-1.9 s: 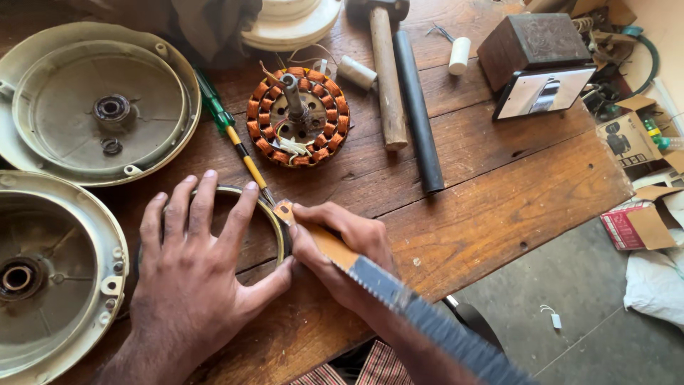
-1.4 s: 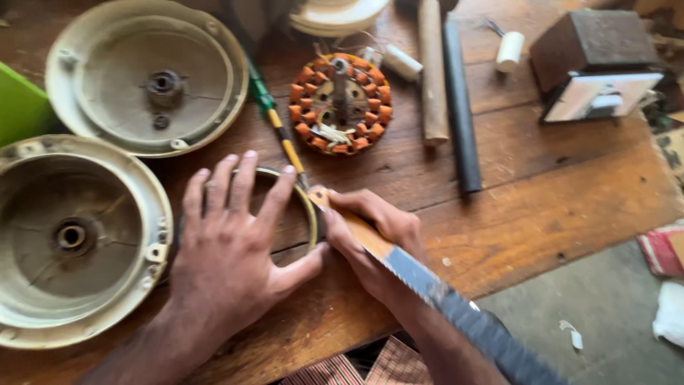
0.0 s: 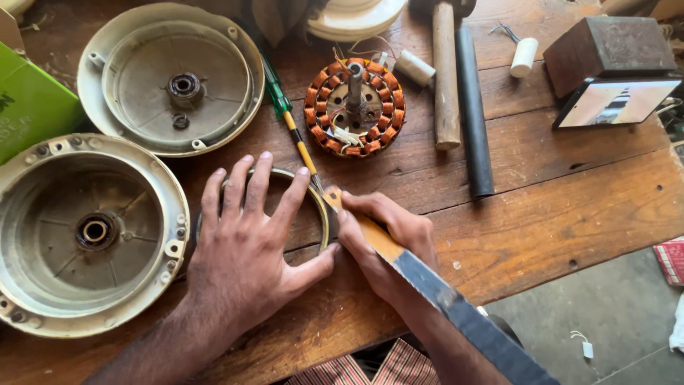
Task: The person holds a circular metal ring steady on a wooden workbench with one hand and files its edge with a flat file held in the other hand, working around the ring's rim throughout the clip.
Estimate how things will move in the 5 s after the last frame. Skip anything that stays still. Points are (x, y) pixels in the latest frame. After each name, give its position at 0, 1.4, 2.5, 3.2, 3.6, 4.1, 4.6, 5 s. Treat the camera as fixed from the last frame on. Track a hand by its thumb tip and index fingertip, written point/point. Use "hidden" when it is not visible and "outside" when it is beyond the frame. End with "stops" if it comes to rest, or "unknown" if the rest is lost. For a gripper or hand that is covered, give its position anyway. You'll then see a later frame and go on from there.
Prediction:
taped hacksaw blade with orange end: (453, 305) (473, 298) (467, 285) (465, 287) (467, 285) (460, 296) (455, 291) (453, 294)
right hand: (342, 214)/(345, 193) (339, 210)/(341, 189) (339, 212)/(337, 199) (339, 205)/(340, 189) (338, 206)/(340, 188) (336, 206)/(340, 188) (338, 203)/(339, 176) (338, 207)/(339, 184)

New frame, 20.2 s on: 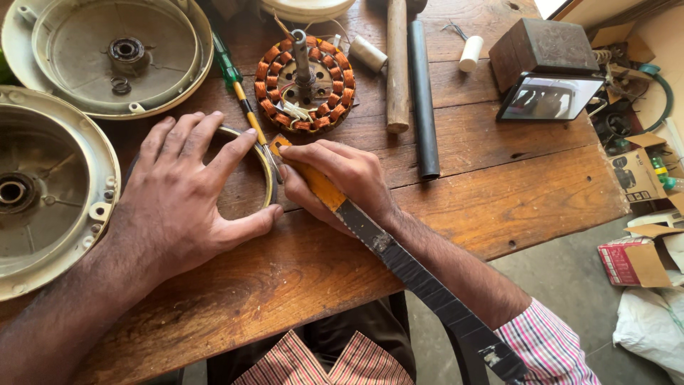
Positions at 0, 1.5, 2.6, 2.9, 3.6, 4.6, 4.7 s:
taped hacksaw blade with orange end: (398, 260) (408, 279) (411, 275) (407, 284) (400, 274) (432, 219) (444, 216)
left hand: (273, 216)/(247, 127) (274, 237)/(250, 140) (274, 232)/(248, 141) (273, 231)/(249, 140) (273, 228)/(249, 139) (273, 222)/(225, 128) (273, 220)/(225, 127)
right hand: (286, 174)/(287, 152) (291, 193)/(289, 175) (288, 195)/(290, 178) (288, 194)/(289, 172) (283, 193)/(283, 170) (295, 162)/(290, 180) (300, 159)/(293, 177)

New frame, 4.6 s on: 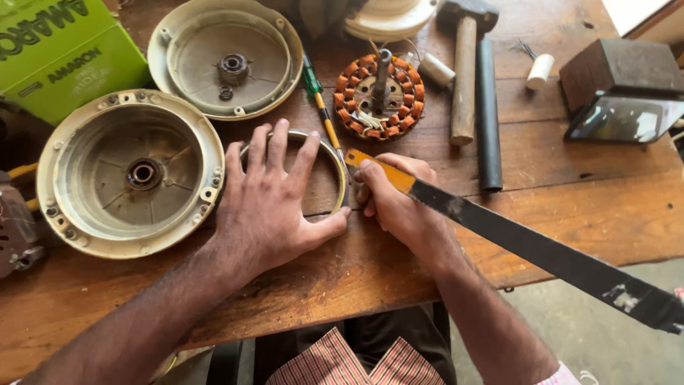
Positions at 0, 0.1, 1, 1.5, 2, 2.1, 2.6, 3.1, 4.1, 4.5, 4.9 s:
taped hacksaw blade with orange end: (497, 228) (510, 226) (347, 320) (309, 265) (404, 244) (417, 238) (434, 224) (414, 296) (495, 251) (499, 207) (489, 261)
right hand: (367, 165)/(360, 182) (373, 163)/(363, 179) (340, 293)/(346, 282) (345, 267)/(372, 260) (421, 263)/(445, 256) (432, 255)/(460, 251) (451, 263)/(493, 252) (420, 249)/(404, 210) (485, 222)/(473, 195) (503, 233)/(497, 203) (476, 216)/(477, 183)

